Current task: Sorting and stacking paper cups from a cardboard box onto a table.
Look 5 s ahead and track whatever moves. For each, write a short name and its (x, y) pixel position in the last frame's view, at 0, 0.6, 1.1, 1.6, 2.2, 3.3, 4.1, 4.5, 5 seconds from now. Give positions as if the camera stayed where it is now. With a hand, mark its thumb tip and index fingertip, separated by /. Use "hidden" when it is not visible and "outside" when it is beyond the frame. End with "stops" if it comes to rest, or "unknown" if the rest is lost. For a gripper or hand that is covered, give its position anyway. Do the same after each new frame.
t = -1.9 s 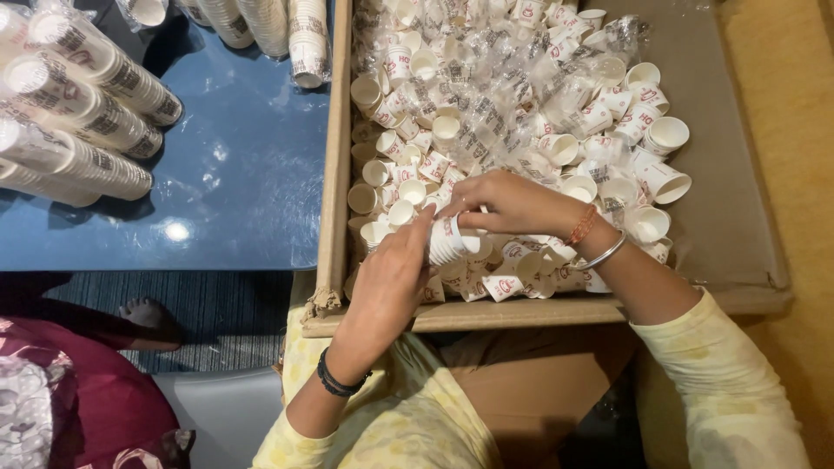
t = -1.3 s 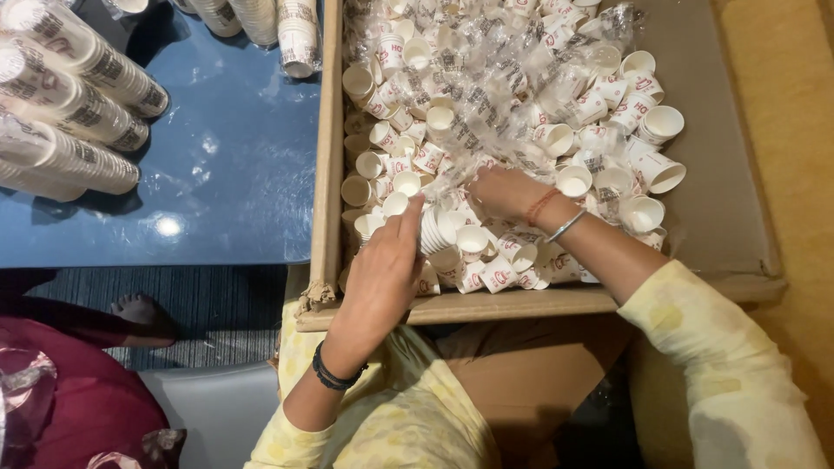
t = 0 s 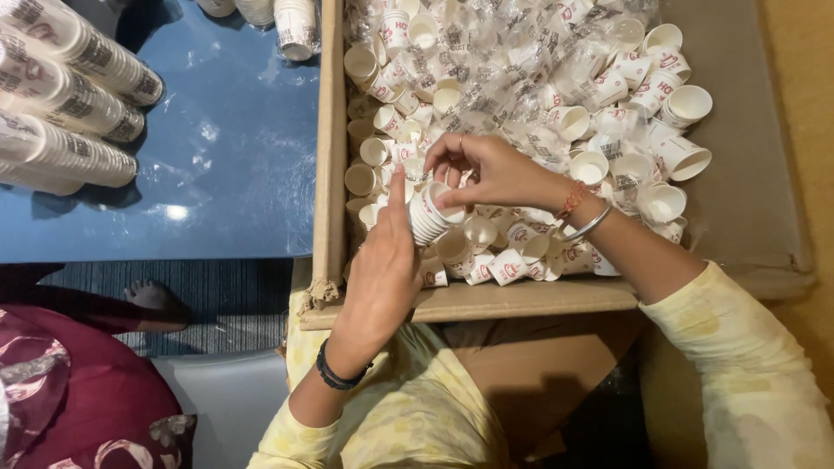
stack of nested paper cups: (425, 219) (423, 227) (421, 234) (422, 233) (420, 232) (423, 222) (422, 223) (428, 216) (408, 213)
white paper cup with red print: hidden (473, 213) (463, 201) (462, 205) (464, 196) hidden hidden hidden hidden
left hand: (421, 260)/(393, 169) (418, 261)/(392, 179) (416, 263)/(404, 220) (414, 262)/(405, 215) (415, 255)/(401, 217) (405, 255)/(401, 203) (424, 260)/(411, 165) (420, 254)/(411, 184) (416, 248)/(379, 171)
right hand: (439, 197)/(432, 176) (463, 207)/(462, 199) (476, 171)/(467, 167) (474, 179)/(466, 178) (473, 171)/(459, 164) (465, 219)/(457, 219) (466, 219)/(462, 224) (442, 178)/(432, 174) (467, 151)/(461, 149)

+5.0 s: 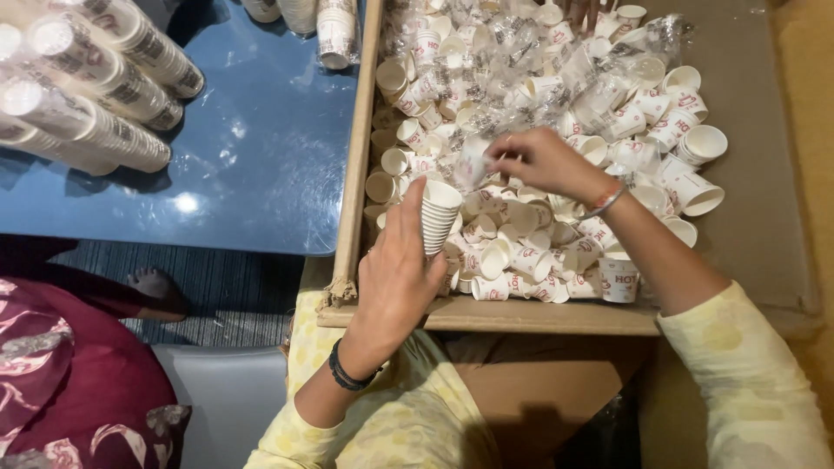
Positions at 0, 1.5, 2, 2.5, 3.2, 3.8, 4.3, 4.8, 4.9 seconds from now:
stack of nested paper cups: (437, 219) (460, 231) (456, 237) (461, 240) (470, 240) (471, 232) (491, 249) stops
left hand: (439, 254)/(415, 176) (443, 269)/(454, 194) (432, 271)/(445, 192) (432, 272)/(459, 206) (436, 265)/(470, 190) (445, 264)/(460, 182) (436, 264)/(504, 210) (436, 265)/(504, 210) (443, 264)/(499, 209)
right hand: (492, 167)/(486, 165) (489, 254)/(483, 232) (501, 165)/(501, 159) (491, 241)/(496, 225) (504, 187)/(490, 180) (497, 196)/(478, 184) (508, 236)/(460, 195) (542, 203)/(542, 187) (535, 189)/(530, 183)

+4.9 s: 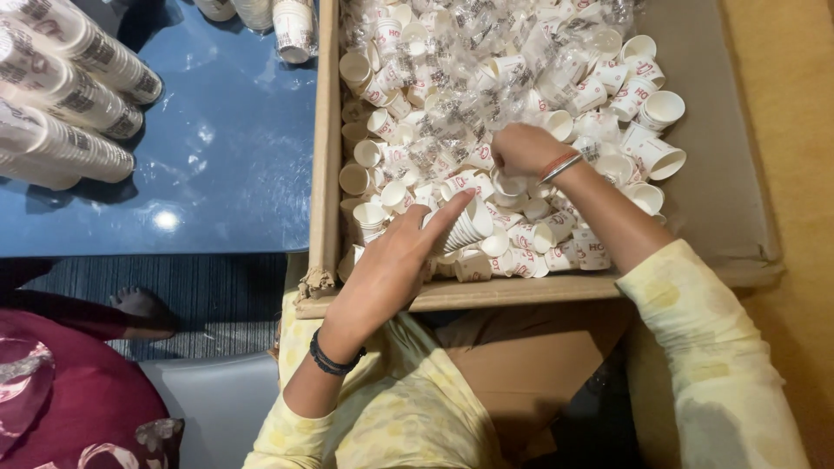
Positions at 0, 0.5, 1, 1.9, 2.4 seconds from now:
stack of nested paper cups: (463, 225) (454, 220) (460, 215) (455, 207) (464, 218)
white paper cup with red print: (508, 186) (495, 169) (496, 171) hidden hidden
left hand: (416, 250)/(465, 189) (420, 253)/(446, 172) (419, 256)/(453, 175) (416, 254)/(427, 165) (409, 250)/(436, 175)
right hand: (507, 171)/(502, 166) (502, 154)/(491, 143) (508, 150)/(483, 144) (477, 182)/(477, 173) (540, 177)/(528, 159)

